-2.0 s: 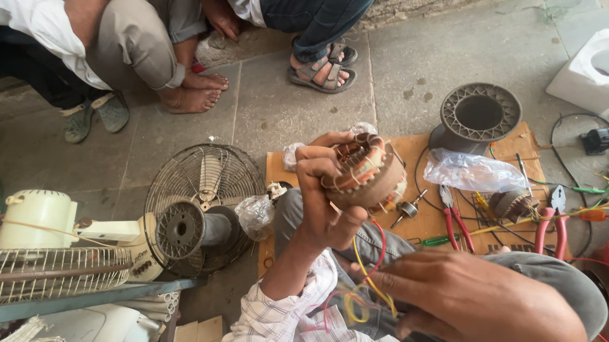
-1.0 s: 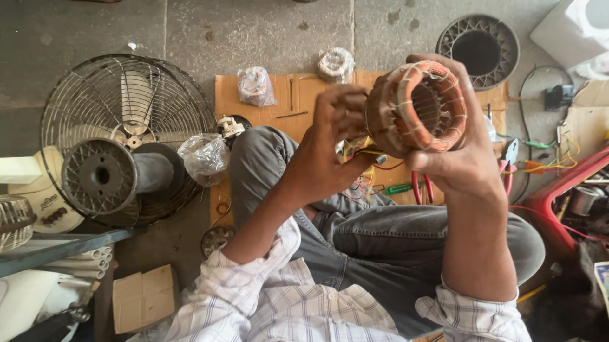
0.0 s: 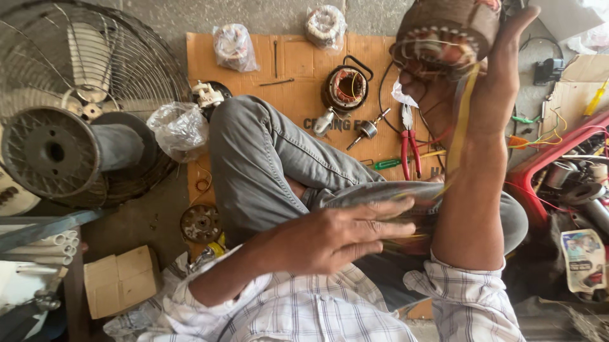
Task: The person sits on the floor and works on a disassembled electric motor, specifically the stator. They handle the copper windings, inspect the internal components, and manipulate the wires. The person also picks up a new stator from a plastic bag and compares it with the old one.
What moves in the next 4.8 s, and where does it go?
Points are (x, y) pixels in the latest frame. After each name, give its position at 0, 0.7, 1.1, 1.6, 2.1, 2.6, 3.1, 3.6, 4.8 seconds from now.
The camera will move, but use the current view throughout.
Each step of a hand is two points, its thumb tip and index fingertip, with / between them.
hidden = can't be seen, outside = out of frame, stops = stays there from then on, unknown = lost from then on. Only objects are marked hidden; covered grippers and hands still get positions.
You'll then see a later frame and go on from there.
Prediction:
large copper-wound stator with lead wires: (447, 33) (531, 36) (526, 41) (432, 58) (384, 74) (359, 75) (361, 74) (354, 70) (355, 78)
small stator with looped yellow wire: (347, 86) (352, 86) (342, 61) (288, 36) (294, 35) stops
black motor housing with handle: (345, 90) (345, 90) (345, 90) (345, 90) (345, 90) (345, 90) (345, 90) (354, 74) (356, 76)
left hand: (378, 243)/(406, 221) (359, 111)/(344, 68) (363, 82)/(332, 39) (304, 51)/(268, 16) (364, 72)/(369, 42) (350, 57)/(356, 68) (333, 52)/(329, 43) (324, 69)/(331, 52) (337, 68)/(333, 68)
right hand: (545, 16)/(450, 13) (572, 38)/(499, 33) (563, 47)/(506, 49) (485, 25)/(432, 40) (427, 40)/(376, 68) (353, 104)/(368, 45) (354, 95)/(364, 54) (352, 90)/(359, 54) (355, 105)/(379, 58)

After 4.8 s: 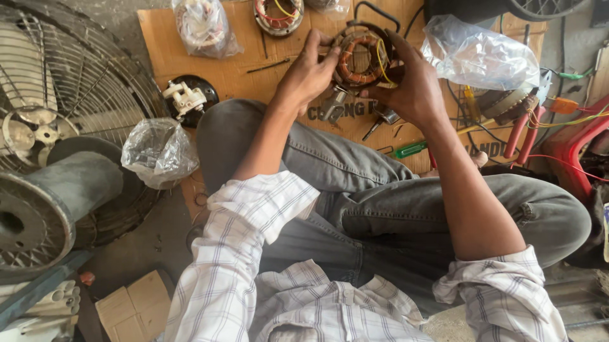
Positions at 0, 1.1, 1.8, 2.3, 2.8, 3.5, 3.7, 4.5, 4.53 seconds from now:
large copper-wound stator with lead wires: (362, 59) (391, 48) (402, 63) (404, 49) (408, 49) (392, 45) (408, 38) (414, 63) (414, 62)
black motor housing with handle: (363, 55) outside outside outside outside outside (392, 9) (438, 17) (438, 16)
left hand: (338, 47)/(332, 46) (347, 56)/outside (357, 75)/(357, 3) (365, 57)/outside (369, 54)/outside (360, 36)/(354, 4) (364, 35)/(361, 13) (358, 51)/(362, 27) (357, 50)/(361, 27)
right hand: (364, 96)/(392, 31) (418, 76)/outside (439, 76)/outside (429, 75)/outside (461, 56)/outside (435, 22)/(412, 13) (438, 23)/(402, 20) (474, 40)/(439, 40) (474, 39)/(439, 40)

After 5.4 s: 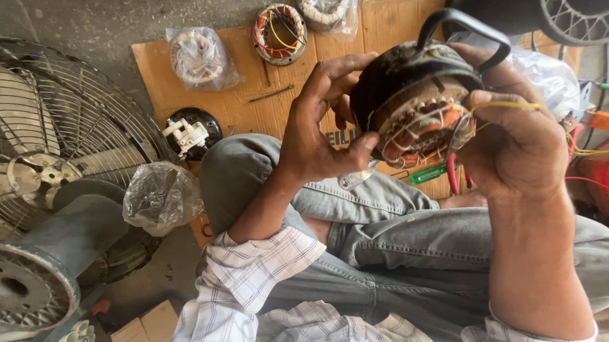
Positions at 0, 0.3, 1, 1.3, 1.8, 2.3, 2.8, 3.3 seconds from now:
large copper-wound stator with lead wires: (422, 122) (429, 141) (426, 132) (439, 145) (364, 54) (366, 64) (393, 63) (481, 76)
black motor housing with handle: (411, 85) (421, 94) (419, 88) (424, 98) (361, 63) (345, 60) (335, 49) (340, 88)
left hand: (373, 141)/(361, 66) (377, 152)/(357, 72) (379, 148)/(359, 74) (387, 163)/(362, 79) (326, 47)/(340, 38) (348, 66)/(336, 53) (359, 68)/(342, 47) (362, 114)/(357, 89)
right hand: (479, 100)/(453, 46) (489, 114)/(465, 46) (486, 112)/(463, 48) (500, 110)/(467, 51) (420, 44)/(401, 23) (400, 88)/(437, 28) (412, 61)/(422, 31) (588, 76)/(508, 39)

